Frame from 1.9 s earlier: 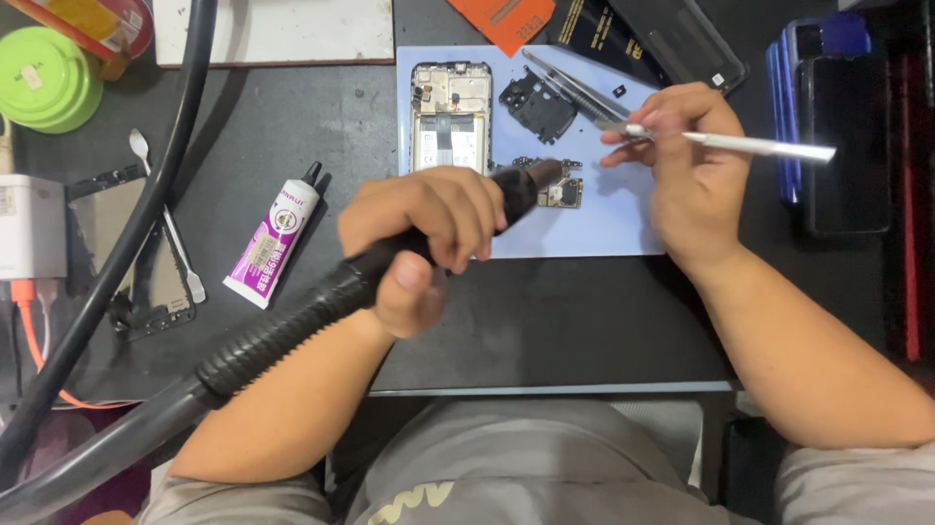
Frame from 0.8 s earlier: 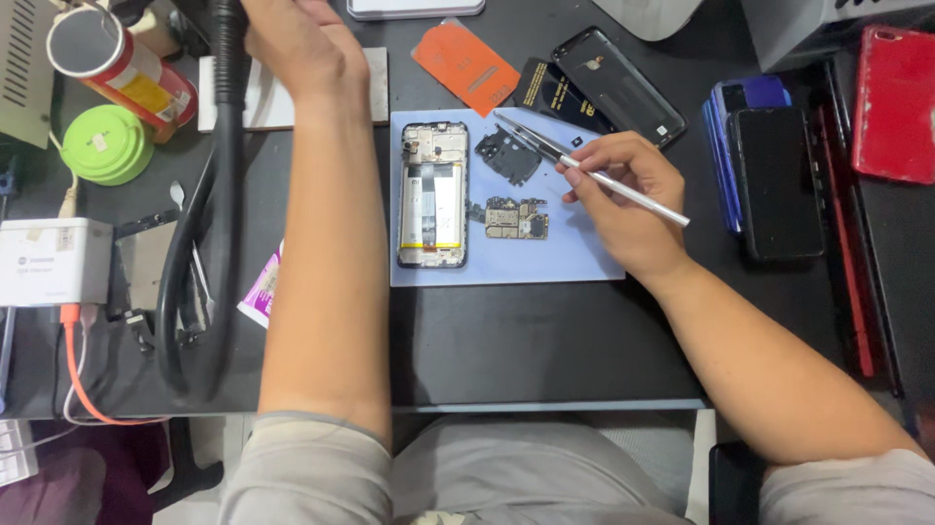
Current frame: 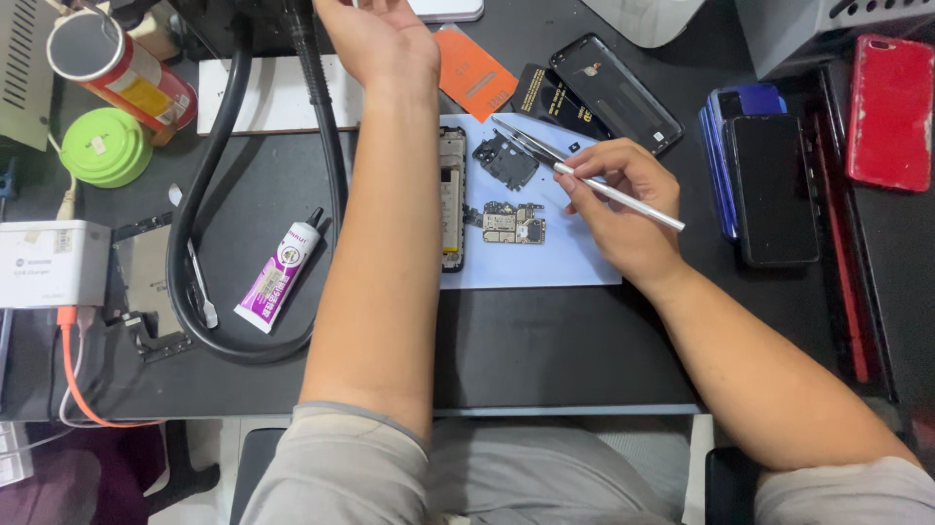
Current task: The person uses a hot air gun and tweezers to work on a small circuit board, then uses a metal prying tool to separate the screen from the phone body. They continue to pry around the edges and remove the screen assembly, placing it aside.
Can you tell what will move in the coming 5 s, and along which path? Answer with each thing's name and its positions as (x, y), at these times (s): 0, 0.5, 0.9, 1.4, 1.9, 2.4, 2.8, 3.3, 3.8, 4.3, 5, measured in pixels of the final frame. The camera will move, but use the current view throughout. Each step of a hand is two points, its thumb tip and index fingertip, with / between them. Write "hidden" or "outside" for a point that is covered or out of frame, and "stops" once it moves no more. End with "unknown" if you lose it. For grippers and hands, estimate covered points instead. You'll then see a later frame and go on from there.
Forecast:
black hot air gun with hose: (242, 57) (256, 78) stops
silver craft knife: (611, 193) (654, 145) (533, 169) (535, 185) (532, 186) hidden hidden hidden hidden (522, 185) (522, 185)
opened phone body with screen and battery: (449, 198) (449, 198) (437, 192) (435, 191) (437, 167) (464, 187) (460, 185) (463, 190) (438, 167) (413, 155) (453, 164)
right hand: (563, 183)/(575, 174) (617, 159)/(626, 158) (543, 186)/(544, 173) (543, 199)/(543, 185) (538, 202)/(536, 187) (505, 186)/(492, 140) (480, 184)/(471, 163) (484, 189)/(480, 175) (509, 177)/(505, 167) (516, 212)/(516, 178) (505, 192)/(503, 161)

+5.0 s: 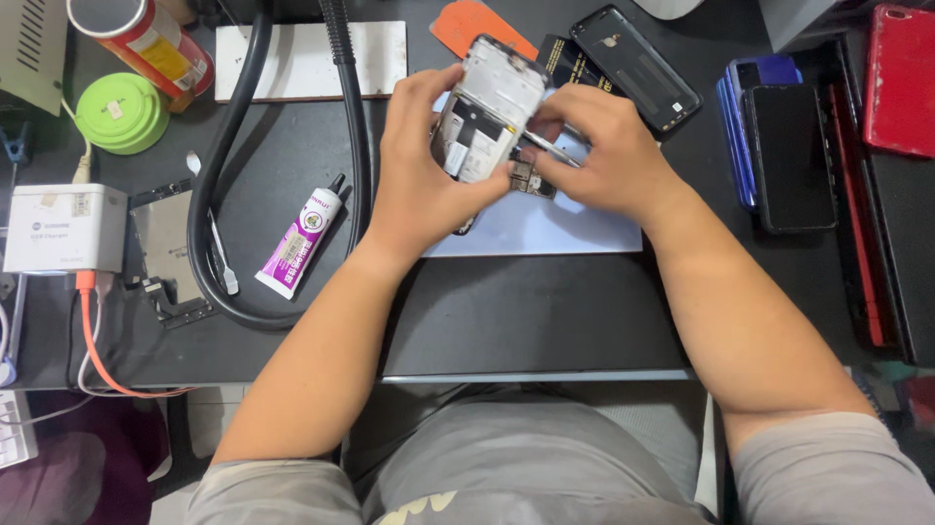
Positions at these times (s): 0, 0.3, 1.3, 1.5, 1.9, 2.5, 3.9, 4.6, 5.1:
opened phone body with screen and battery: (485, 128) (499, 125) (428, 105) (460, 98) (473, 102) (443, 119) (478, 184) (462, 169) (461, 172)
metal tweezers: (559, 124) (559, 124) (559, 124) (559, 124) (559, 124) (559, 124) (559, 124) (559, 124) (645, 78)
left hand: (504, 165)/(457, 72) (518, 173)/(473, 74) (473, 120)/(404, 52) (507, 144)/(415, 49) (435, 102)/(439, 60) (407, 93)/(483, 81) (434, 103)/(527, 125) (409, 99)/(509, 96) (414, 112)/(502, 102)
right hand: (532, 160)/(532, 129) (527, 143)/(517, 97) (493, 191)/(493, 163) (503, 173)/(508, 135) (522, 159)/(505, 121) (494, 206)/(496, 162) (595, 74)/(588, 67) (591, 118)/(597, 117) (676, 43)/(629, 59)

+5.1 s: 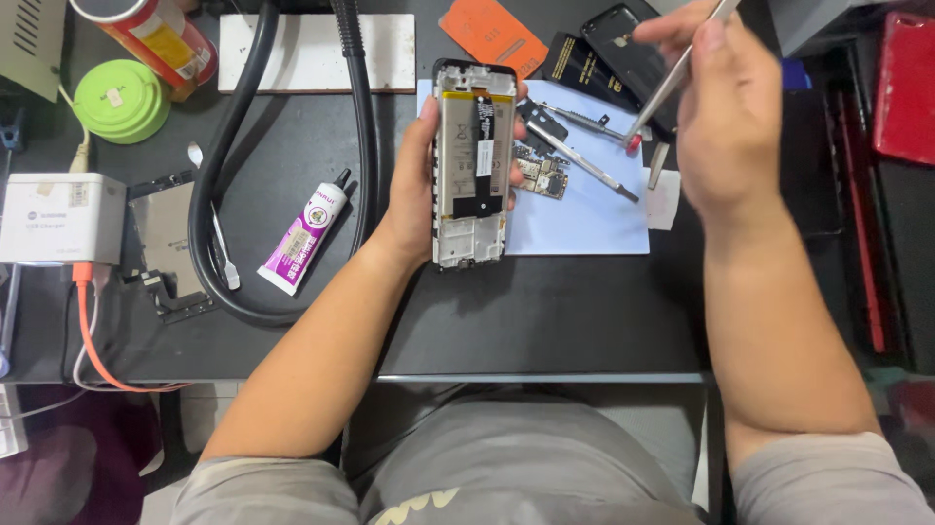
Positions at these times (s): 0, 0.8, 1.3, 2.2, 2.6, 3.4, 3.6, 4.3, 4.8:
opened phone body with screen and battery: (473, 165) (524, 177) (525, 177) (524, 154) (521, 154) (517, 157) (518, 156) (520, 142) (526, 146)
metal tweezers: (676, 73) (664, 117) (665, 121) (658, 122) (658, 122) (657, 126) (659, 124) (666, 119) (667, 120)
left hand: (426, 100)/(518, 92) (520, 181)/(523, 93) (531, 187)/(527, 93) (549, 211)/(509, 96) (550, 213)/(509, 96) (551, 213)/(507, 99) (551, 213)/(506, 99) (553, 193)/(506, 118) (557, 199)/(533, 135)
right hand: (705, 35)/(654, 50) (603, 113)/(619, 113) (599, 122)/(618, 122) (605, 128)/(621, 128) (603, 129)/(618, 130) (600, 133)/(616, 133) (600, 133)/(616, 133) (608, 123)/(623, 127) (608, 123)/(625, 128)

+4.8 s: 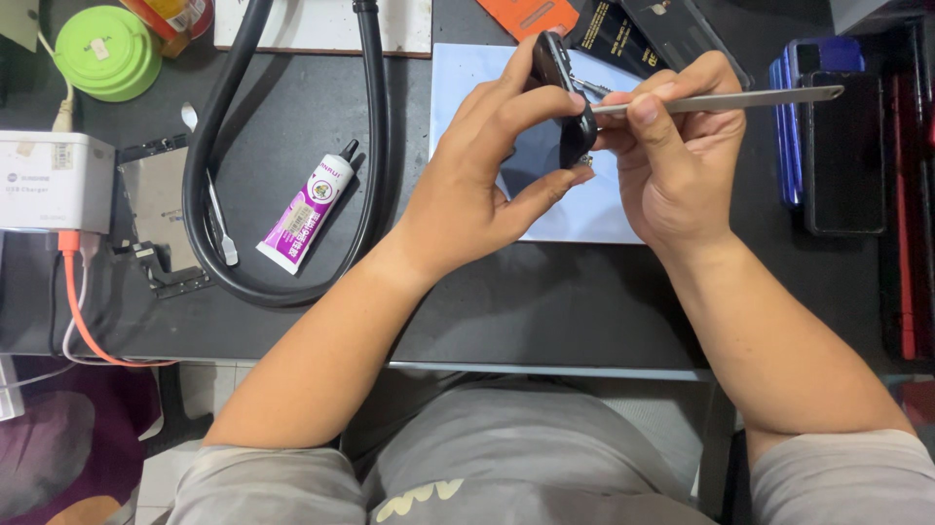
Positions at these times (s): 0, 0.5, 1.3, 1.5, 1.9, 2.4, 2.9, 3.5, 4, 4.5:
metal tweezers: (716, 101) (716, 103) (760, 101) (745, 67) (763, 171) (737, 218) (745, 61) (758, 103) (726, 62) (767, 68)
left hand: (580, 183)/(562, 112) (583, 186)/(565, 105) (597, 186)/(585, 125) stops
right hand: (643, 100)/(661, 106) (643, 104)/(658, 110) (674, 96)/(712, 94) (695, 79)/(727, 61) (667, 139)/(731, 126) (614, 150)/(636, 148) (641, 107)/(660, 97) (630, 125)/(659, 114) (625, 100)/(647, 108) (702, 96)/(707, 97)

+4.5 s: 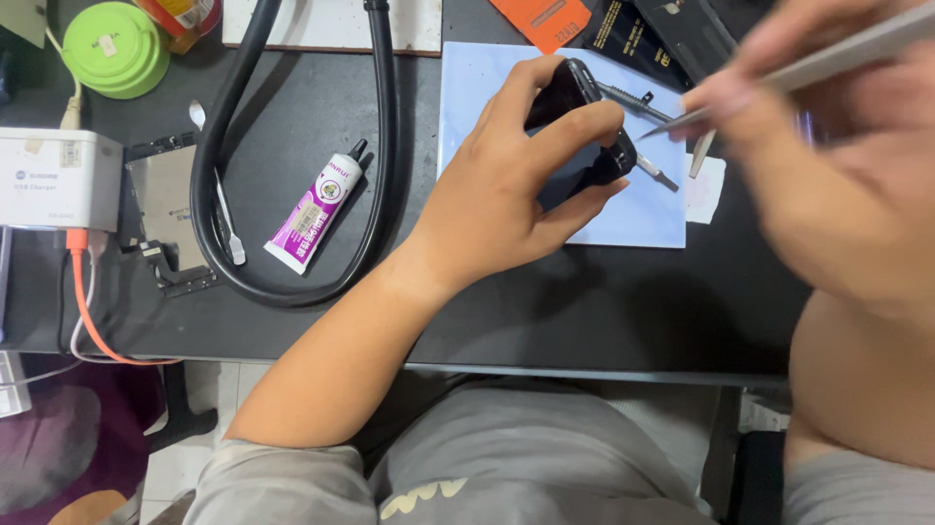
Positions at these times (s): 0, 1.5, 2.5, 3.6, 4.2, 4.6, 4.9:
silver craft knife: (647, 166) (647, 166) (738, 88) (667, 115) (632, 108) (634, 94) (639, 86)
opened phone body with screen and battery: (579, 130) (509, 68) (500, 67) (500, 74) (497, 75) (514, 72) (516, 71)
metal tweezers: (804, 71) (620, 111) stops
left hand: (620, 186)/(614, 127) (565, 92)/(532, 36) (552, 83)/(513, 28) (547, 98)/(518, 5) (538, 100)/(510, 6) (535, 113)/(523, 12) (537, 112)/(524, 12)
right hand: (731, 99)/(736, 100) (628, 170)/(658, 144) (634, 78)/(673, 68) (603, 100)/(627, 93) (642, 117)/(640, 111) (639, 102)/(640, 89) (663, 94)/(653, 85)

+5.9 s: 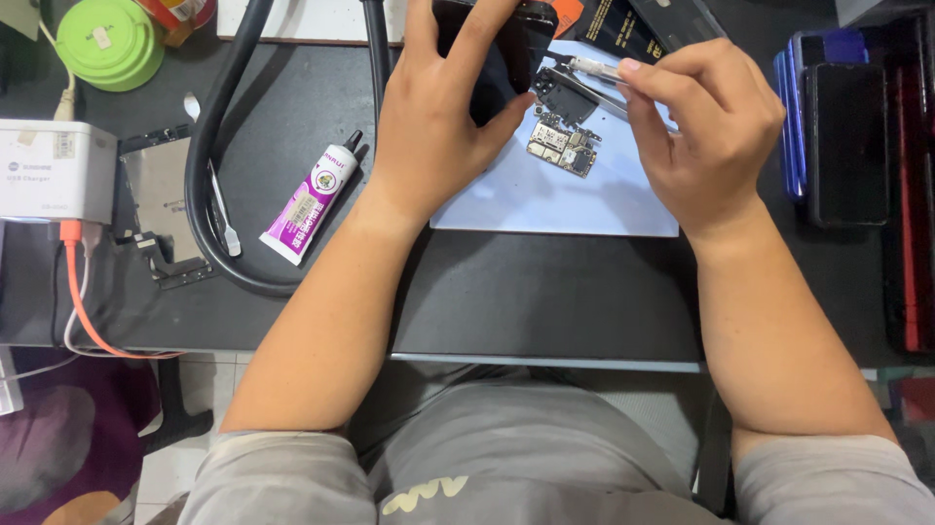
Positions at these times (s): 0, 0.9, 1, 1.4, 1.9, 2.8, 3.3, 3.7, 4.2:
silver craft knife: (615, 76) (625, 57) (626, 74) (632, 81) (627, 82) (626, 76) (615, 77) (613, 81) (609, 86)
left hand: (520, 101)/(506, 4) (551, 95)/outside (555, 90)/outside (552, 75)/(533, 7) (545, 92)/(525, 11) (542, 88)/(522, 2) (538, 90)/(521, 0) (537, 91)/(519, 6) (534, 97)/(517, 13)
right hand: (635, 82)/(634, 77) (624, 62)/(639, 57) (630, 64)/(641, 58) (632, 78)/(647, 74) (626, 81)/(646, 71) (626, 75)/(642, 70) (615, 81)/(633, 70) (608, 87)/(627, 74) (608, 87)/(624, 78)

